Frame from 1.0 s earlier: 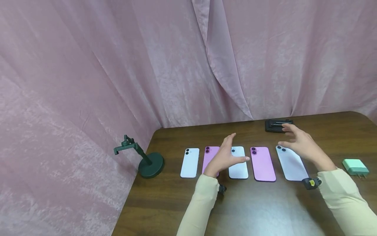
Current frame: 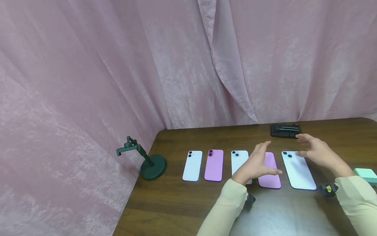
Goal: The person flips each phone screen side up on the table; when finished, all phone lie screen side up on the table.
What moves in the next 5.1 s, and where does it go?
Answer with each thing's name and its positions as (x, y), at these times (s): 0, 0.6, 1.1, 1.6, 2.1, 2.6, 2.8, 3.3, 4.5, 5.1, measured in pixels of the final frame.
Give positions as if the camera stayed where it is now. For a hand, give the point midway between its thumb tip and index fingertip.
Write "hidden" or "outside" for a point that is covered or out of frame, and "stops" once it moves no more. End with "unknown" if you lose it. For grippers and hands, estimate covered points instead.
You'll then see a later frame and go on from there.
left hand: (273, 156) (287, 162) (293, 168) (295, 175) unknown
right hand: (293, 145) (293, 148) (293, 152) (293, 154) (294, 154) (294, 155) (294, 153) (296, 149) (293, 146) (288, 151)

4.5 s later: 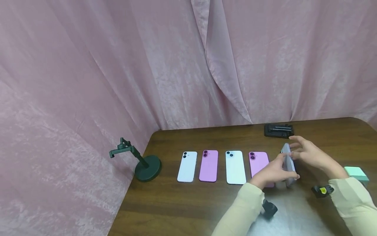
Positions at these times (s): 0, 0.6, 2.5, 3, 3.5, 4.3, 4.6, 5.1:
right hand: (286, 146) (281, 151) (290, 162) (287, 154) (272, 148) (258, 153) stops

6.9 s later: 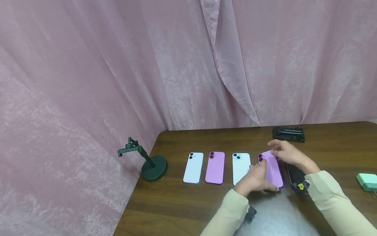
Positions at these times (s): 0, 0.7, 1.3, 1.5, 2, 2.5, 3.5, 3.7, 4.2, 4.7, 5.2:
left hand: (269, 174) (266, 164) (263, 161) (261, 162) (260, 166) (260, 165) (264, 167) (262, 166) (254, 160) (243, 161) (237, 165)
right hand: (267, 149) (261, 150) (260, 158) (261, 159) (262, 162) (265, 164) (268, 163) (266, 160) (255, 150) (245, 150) (241, 153)

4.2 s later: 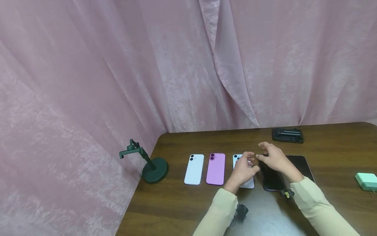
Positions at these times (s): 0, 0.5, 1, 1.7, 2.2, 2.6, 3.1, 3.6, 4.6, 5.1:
light blue phone: (243, 171) (243, 171) (243, 171) (243, 172) (243, 171) (243, 171) (243, 170) (243, 169) (235, 167) (235, 166)
left hand: (254, 161) (243, 162) (237, 166) (240, 175) (241, 177) (240, 177) (239, 174) (239, 167) (236, 166) (236, 164)
right hand: (255, 151) (245, 151) (241, 154) (240, 156) (240, 156) (242, 155) (243, 152) (242, 150) (236, 152) (234, 154)

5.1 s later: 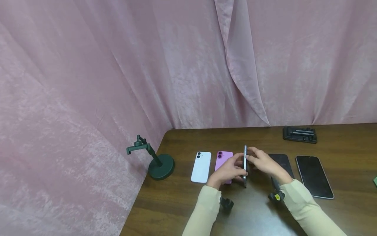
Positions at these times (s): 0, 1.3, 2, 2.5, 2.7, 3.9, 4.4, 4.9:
light blue phone: (245, 166) (253, 168) stops
left hand: (245, 164) (246, 168) (241, 162) (244, 165) (246, 166) (234, 161) (223, 163) (220, 167)
right hand: (244, 153) (249, 161) (250, 165) (250, 165) (251, 166) (237, 155) (228, 154) (225, 155)

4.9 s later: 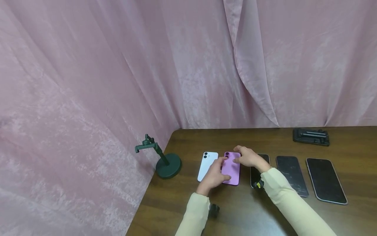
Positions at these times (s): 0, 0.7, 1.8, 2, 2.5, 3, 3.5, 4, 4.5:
left hand: (227, 167) (225, 172) (227, 170) (229, 170) (234, 169) (236, 167) (235, 166) (233, 165) (231, 169)
right hand: (232, 156) (229, 153) (236, 151) (237, 150) (236, 148) (237, 147) (234, 152) (235, 154) (234, 156)

